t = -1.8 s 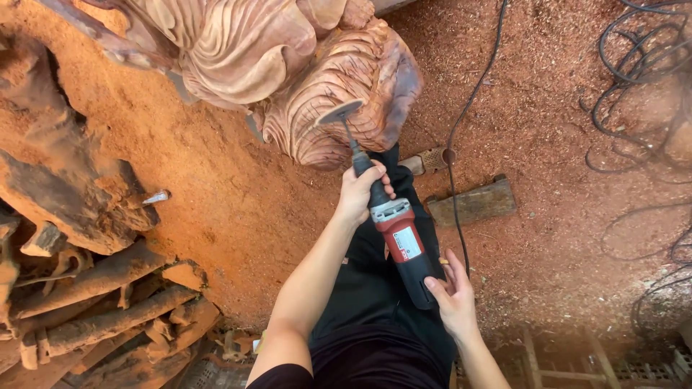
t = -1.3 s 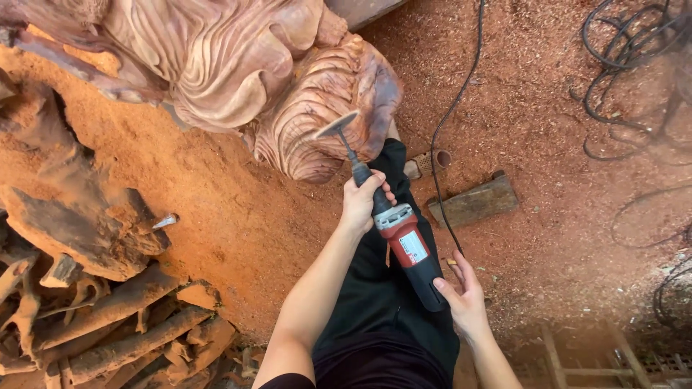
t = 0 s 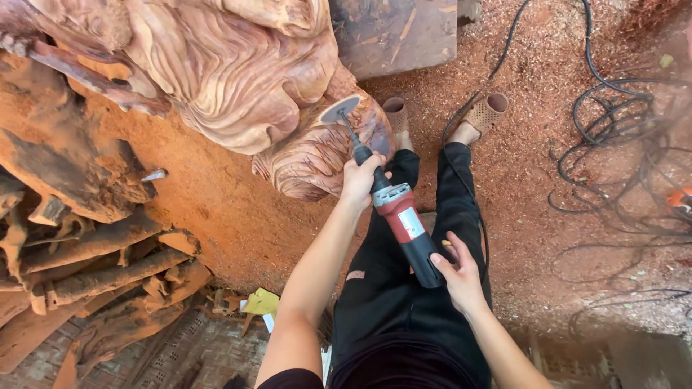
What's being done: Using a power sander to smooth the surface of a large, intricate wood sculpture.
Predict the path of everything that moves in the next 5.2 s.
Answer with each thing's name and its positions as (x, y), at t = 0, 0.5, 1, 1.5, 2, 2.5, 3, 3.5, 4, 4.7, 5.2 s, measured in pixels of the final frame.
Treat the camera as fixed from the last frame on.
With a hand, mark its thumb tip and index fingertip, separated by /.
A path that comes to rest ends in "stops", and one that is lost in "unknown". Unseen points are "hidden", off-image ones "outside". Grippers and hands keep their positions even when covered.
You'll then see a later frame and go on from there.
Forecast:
red and black power sander: (394, 199) (388, 202) (385, 207) (372, 205) (351, 222) (350, 170) (339, 179) (337, 177) (321, 198) (302, 207) (294, 208)
cigarette: (447, 243) (435, 252) (425, 260) (422, 254) (463, 250) (418, 188) (405, 202) (398, 205) (378, 225) (341, 246) (326, 254)
left hand: (384, 155)/(383, 157) (384, 158)/(377, 159) (381, 165)/(372, 160) (366, 161)/(356, 163) (333, 177)/(329, 183) (322, 125)/(323, 123) (311, 133)/(307, 125) (314, 128)/(309, 121) (302, 155)/(297, 135) (295, 165)/(298, 146) (294, 166)/(299, 151)
right hand: (434, 255)/(452, 233) (423, 266)/(438, 244) (413, 274)/(430, 252) (405, 271)/(426, 247) (459, 266)/(464, 237) (407, 218)/(426, 175) (392, 235)/(414, 193) (383, 235)/(407, 196) (358, 258)/(387, 216) (319, 267)/(349, 239) (304, 271)/(336, 245)

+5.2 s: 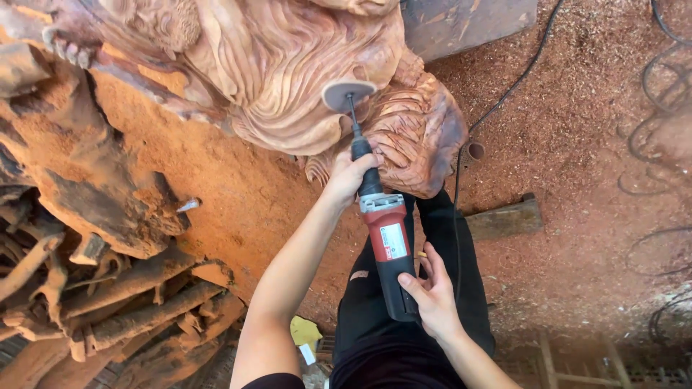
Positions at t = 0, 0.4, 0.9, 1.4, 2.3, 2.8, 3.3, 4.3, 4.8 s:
red and black power sander: (382, 206) (381, 208) (385, 200) (390, 196) (385, 192) (386, 202) (378, 205) (344, 222) (372, 206)
cigarette: (422, 255) (420, 257) (424, 246) (428, 242) (440, 231) (444, 234) (429, 232) (380, 251) (408, 236)
left hand: (380, 160)/(380, 145) (382, 158)/(380, 142) (385, 151)/(382, 141) (391, 146)/(386, 137) (382, 142)/(377, 129) (376, 155)/(365, 134) (364, 165)/(353, 144) (336, 184)/(332, 182) (363, 169)/(362, 169)
right hand: (404, 276)/(427, 245) (399, 279)/(425, 249) (406, 270)/(429, 239) (410, 267)/(432, 235) (416, 260)/(447, 224) (421, 268)/(452, 226) (411, 260)/(438, 221) (362, 272)/(393, 244) (392, 256)/(421, 226)

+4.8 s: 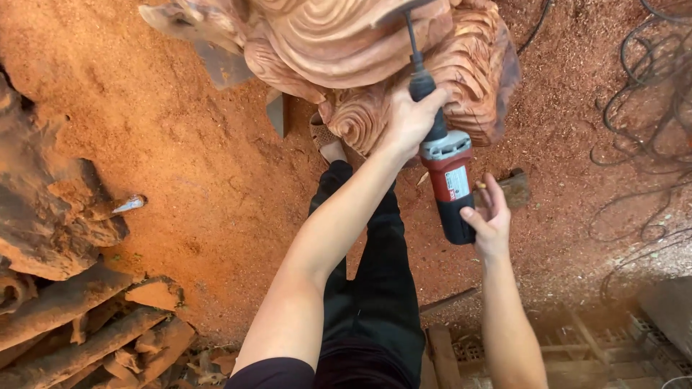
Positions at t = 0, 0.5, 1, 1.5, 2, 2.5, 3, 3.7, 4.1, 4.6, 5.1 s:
red and black power sander: (444, 148) (468, 130) (491, 112) (499, 111) (482, 119) (473, 129) (441, 139) (432, 146) (415, 156) (376, 181) (349, 186)
cigarette: (481, 185) (500, 166) (535, 144) (549, 142) (536, 144) (523, 154) (485, 161) (468, 173) (449, 186) (413, 219) (382, 229)
left hand: (453, 92)/(443, 96) (476, 74)/(468, 75) (499, 49)/(482, 52) (502, 50)/(487, 50) (485, 63)/(476, 57) (477, 76)/(470, 73) (450, 88)/(442, 88) (441, 95)/(436, 93) (424, 104)/(417, 103) (385, 126)/(377, 123) (361, 131)/(354, 125)
right hand: (465, 209)/(492, 173) (488, 191)/(503, 156) (518, 171)/(537, 134) (530, 171)/(551, 131) (514, 176)/(538, 132) (503, 186)/(526, 142) (469, 193)/(494, 151) (452, 201)/(476, 163) (433, 212)/(457, 176) (394, 239)/(423, 208) (358, 250)/(391, 222)

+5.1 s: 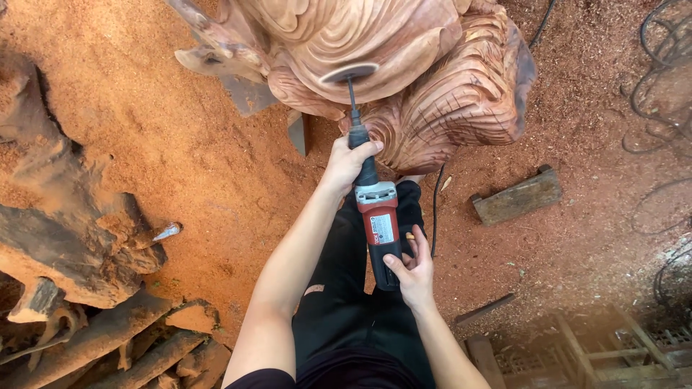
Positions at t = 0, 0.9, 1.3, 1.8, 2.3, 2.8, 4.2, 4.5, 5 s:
red and black power sander: (375, 196) (369, 197) (419, 185) (471, 162) (499, 145) (515, 140) (492, 168) (462, 185) (436, 198)
cigarette: (411, 236) (409, 237) (468, 226) (544, 193) (579, 174) (583, 179) (565, 188) (522, 215) (491, 229)
left hand: (383, 142)/(376, 137) (374, 148)/(372, 142) (419, 131)/(414, 119) (453, 106)/(445, 96) (479, 84)/(466, 76) (505, 74)/(497, 82) (470, 116)/(465, 118) (452, 132)/(433, 107) (428, 147)/(411, 125)
right hand: (390, 258)/(419, 228) (383, 260)/(418, 230) (444, 249)/(482, 214) (524, 228)/(542, 181) (560, 212)/(577, 161) (567, 215)/(580, 168) (545, 230)/(564, 177) (496, 248)/(523, 205) (466, 257)/(495, 219)

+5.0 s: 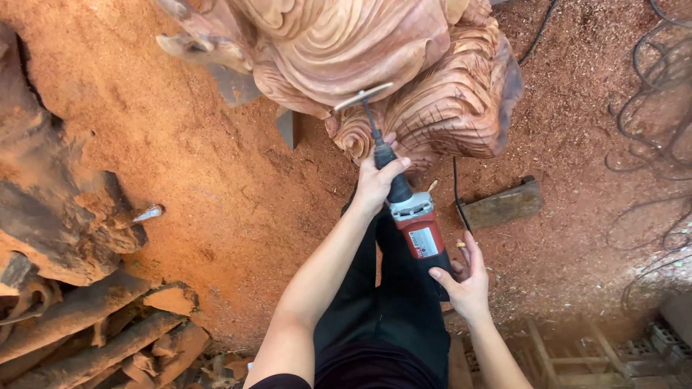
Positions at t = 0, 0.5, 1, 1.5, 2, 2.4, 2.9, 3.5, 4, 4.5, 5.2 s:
red and black power sander: (412, 210) (396, 206) (413, 197) (405, 169) (358, 175) (330, 181) (310, 179) (309, 176) (350, 164) (394, 148) (437, 101)
cigarette: (462, 244) (448, 232) (464, 230) (455, 214) (405, 222) (358, 232) (341, 228) (346, 225) (402, 210) (465, 186) (539, 125)
left hand: (407, 161)/(394, 136) (384, 161)/(375, 144) (416, 144)/(411, 140) (400, 114)/(398, 99) (354, 119)/(358, 99) (339, 127)/(340, 98) (319, 128)/(318, 127) (312, 123)/(314, 122) (342, 104)/(343, 105) (376, 89)/(377, 79) (411, 34)/(412, 36)
right hand: (435, 270)/(467, 235) (426, 261)/(459, 223) (441, 258)/(478, 217) (434, 243)/(459, 201) (379, 250)/(414, 212) (328, 255)/(367, 225) (311, 251)/(349, 220) (314, 248)/(355, 217) (373, 238)/(410, 200) (440, 222)/(471, 172) (507, 171)/(540, 111)

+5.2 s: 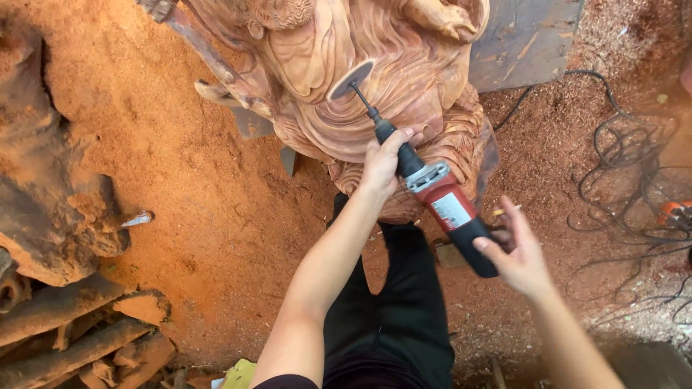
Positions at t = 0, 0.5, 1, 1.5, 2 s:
red and black power sander: (429, 179) (471, 136) (471, 160) (464, 175) (466, 180)
cigarette: (506, 210) (570, 142) (558, 162) (537, 190) (532, 200)
left hand: (414, 129)/(414, 126) (441, 92)/(441, 91) (439, 121)/(440, 113) (439, 131)/(433, 134) (446, 132)/(442, 134)
right hand: (479, 243)/(508, 198) (550, 183)/(562, 131) (546, 207)/(549, 151) (529, 227)/(530, 182) (526, 234)/(526, 194)

